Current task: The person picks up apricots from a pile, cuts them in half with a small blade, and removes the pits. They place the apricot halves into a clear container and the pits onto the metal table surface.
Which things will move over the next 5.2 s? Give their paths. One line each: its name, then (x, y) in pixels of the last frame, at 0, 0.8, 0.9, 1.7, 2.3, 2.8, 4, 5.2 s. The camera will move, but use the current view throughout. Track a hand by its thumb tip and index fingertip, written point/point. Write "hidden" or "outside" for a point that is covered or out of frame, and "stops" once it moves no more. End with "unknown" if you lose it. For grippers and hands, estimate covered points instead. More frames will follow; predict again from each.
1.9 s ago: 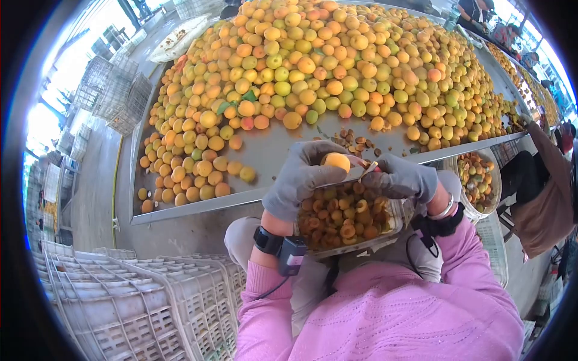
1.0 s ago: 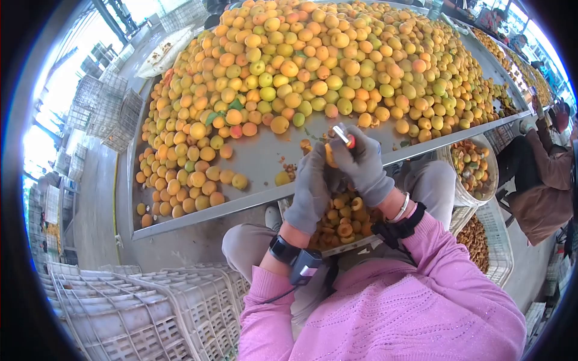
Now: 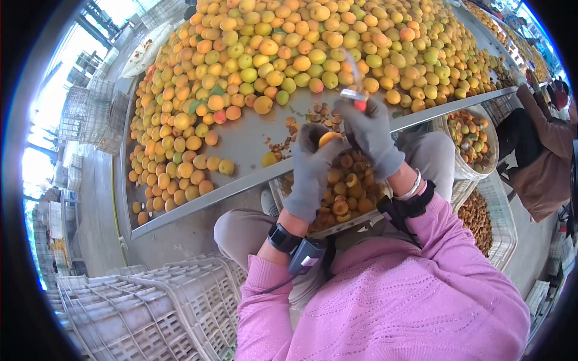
curved knife with red handle: (356, 94) (312, 58) (321, 57) (347, 95) (323, 119) (324, 116) (313, 121) (329, 136)
yellow-green apricot: (227, 167) (227, 167) (227, 167) (249, 148) (276, 127) (296, 128) (298, 129) (308, 126)
left hand: (336, 138)/(329, 126) (286, 112)/(298, 113) (283, 110)/(294, 113) (238, 149)/(223, 144) (263, 136)/(270, 116) (291, 129)/(298, 114) (302, 123)/(298, 115) (304, 129)/(310, 117)
right hand: (342, 100)/(338, 104) (291, 65)/(290, 74) (303, 60)/(302, 71) (332, 101)/(331, 109) (317, 127)/(309, 124) (325, 129)/(311, 137) (313, 124)/(320, 125) (327, 144)/(325, 147)

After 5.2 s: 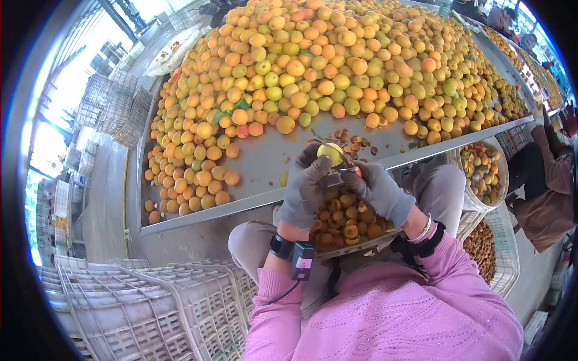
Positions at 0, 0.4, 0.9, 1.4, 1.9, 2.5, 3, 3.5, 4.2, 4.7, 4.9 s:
curved knife with red handle: (348, 165) (356, 174) (357, 180) (362, 182) (359, 131) (344, 147) (374, 122) (371, 143) (355, 109) (355, 86) (341, 82)
yellow-green apricot: (330, 154) (330, 163) (335, 170) (333, 177) (347, 158) (346, 164) (344, 168) (364, 173) hidden hidden hidden
left hand: (325, 157)/(332, 145) (342, 172)/(337, 153) (346, 177)/(347, 162) (337, 180)/(342, 163) (353, 161)/(346, 149) (332, 153)/(345, 164) (335, 156)/(350, 167) (367, 181)/(359, 167) (337, 157)/(341, 156) (325, 130)/(335, 136) (329, 131)/(337, 129)
right hand: (345, 173)/(343, 174) (349, 187)/(344, 186) (352, 192)/(343, 186) (357, 197)/(354, 201) (357, 133)/(344, 144) (336, 153)/(347, 154) (358, 137)/(350, 134) (356, 161)/(353, 154) (335, 110)/(330, 116) (339, 87)/(344, 107) (322, 89)/(326, 103)

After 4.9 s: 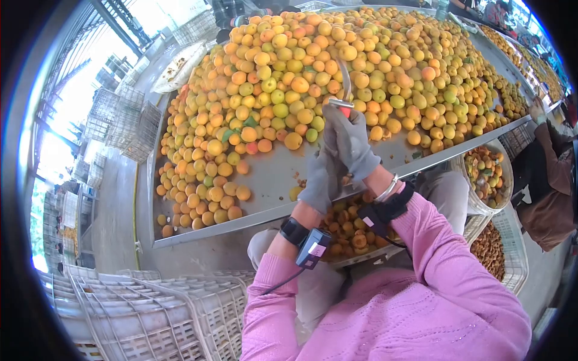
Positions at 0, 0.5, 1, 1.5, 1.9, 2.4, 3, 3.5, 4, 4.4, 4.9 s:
curved knife with red handle: (343, 101) (362, 91) (322, 114) (292, 122) (282, 152) (297, 133) (351, 130) (341, 145) (340, 149) (341, 158) (347, 160)
large orange apricot: (293, 141) (293, 141) (293, 141) (293, 141) (284, 166) (286, 150) (335, 160) (326, 154) (325, 153) (319, 149) (326, 150)
left hand: (335, 147)/(342, 144) (333, 154)/(336, 146) (329, 151)/(331, 153) (293, 156)/(291, 150) (262, 161)/(260, 158) (270, 148)/(287, 139) (323, 154)/(336, 149) (310, 147)/(328, 144) (323, 146)/(326, 144) (300, 145)/(318, 139) (308, 148)/(327, 142)
right hand: (326, 108)/(330, 122) (349, 95)/(350, 110) (315, 128)/(322, 128) (292, 140)/(293, 129) (285, 176)/(291, 157) (294, 157)/(289, 136) (349, 138)/(351, 137) (339, 153)/(338, 159) (336, 157)/(344, 156) (336, 164)/(340, 166) (339, 168)/(339, 165)

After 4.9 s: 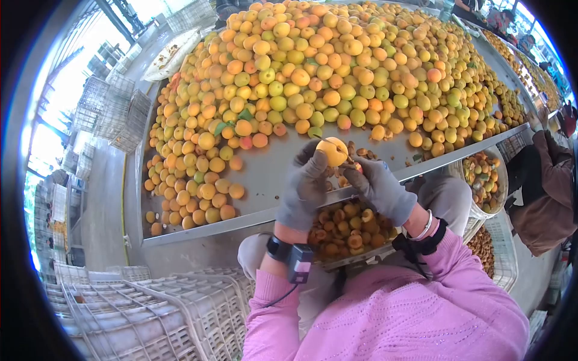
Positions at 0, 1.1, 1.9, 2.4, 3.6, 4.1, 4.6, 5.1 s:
curved knife with red handle: (353, 163) (366, 174) (374, 138) (360, 163) (400, 116) (368, 118) (353, 129) (365, 105)
large orange apricot: (331, 152) (347, 156) (360, 164) hidden (351, 181) (346, 186) (338, 177) (331, 168)
left hand: (314, 150)/(334, 144) (342, 164)/(346, 140) (362, 172)/(355, 156) (343, 160)/(357, 169) (348, 165)/(356, 161) (351, 175)/(349, 159) (332, 153)/(344, 155) (318, 150)/(337, 154)
right hand: (346, 172)/(343, 168) (363, 179)/(362, 203) (371, 150)/(361, 148) (353, 162)/(365, 164) (376, 116)/(367, 132) (346, 129)/(343, 146) (335, 131)/(332, 140) (338, 109)/(334, 127)

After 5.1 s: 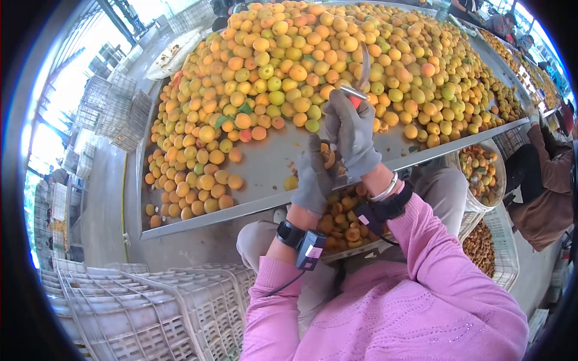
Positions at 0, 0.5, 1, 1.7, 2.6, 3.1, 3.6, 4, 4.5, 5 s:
curved knife with red handle: (357, 91) (338, 95) (361, 94) hidden (501, 165) (378, 116) (355, 120) (355, 134) (354, 144) (349, 149)
large orange apricot: (327, 156) (325, 161) (312, 146) hidden hidden hidden hidden hidden hidden hidden
small orange apricot: (375, 125) (375, 125) (375, 125) (375, 125) (375, 125) (373, 124) (340, 134) (334, 144) (335, 153) (321, 146)
left hand: (314, 137)/(332, 143) (325, 143)/(328, 138) (320, 145)/(318, 141) (328, 147)/(329, 150) (369, 168)/(369, 168) (328, 141)/(334, 147) (340, 134)/(340, 120) (322, 132)/(341, 131) (323, 139)/(344, 147) (310, 137)/(327, 143)
right hand: (332, 95)/(328, 112) (317, 100)/(316, 118) (350, 102)/(347, 109) (318, 132)/(322, 126) (490, 164)/(492, 164) (377, 129)/(381, 121) (350, 128)/(339, 140) (363, 139)/(347, 150) (349, 152)/(347, 154) (345, 153)/(349, 149)

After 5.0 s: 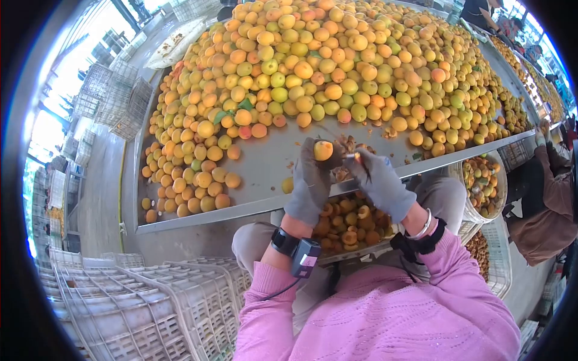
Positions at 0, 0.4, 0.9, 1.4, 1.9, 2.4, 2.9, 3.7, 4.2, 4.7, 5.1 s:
curved knife with red handle: (353, 156) (342, 162) (358, 168) (364, 170) (364, 176) (362, 177) (375, 142) (338, 159) (374, 151) (391, 138) (394, 108)
small orange apricot: (323, 150) (331, 156) (337, 157) (339, 156) (334, 162) (337, 154) (350, 160) (361, 174) (367, 181) (350, 175) (344, 169)
left hand: (313, 141)/(330, 148) (322, 146)/(341, 153) (325, 149)/(339, 142) (334, 148)/(342, 146) (336, 161)/(339, 149) (334, 161)/(345, 143) (364, 170)/(354, 155) (340, 165)/(348, 174) (376, 187)/(365, 179) (363, 179)/(357, 170) (351, 168)/(353, 157)
right hand: (348, 161)/(353, 156) (340, 172)/(342, 162) (351, 177)/(352, 174) (356, 178)/(353, 178) (356, 184)/(355, 184) (352, 187)/(347, 190) (367, 154)/(356, 159) (333, 162)/(337, 154) (366, 160)/(357, 162) (376, 139)/(370, 149) (373, 103)/(367, 128)

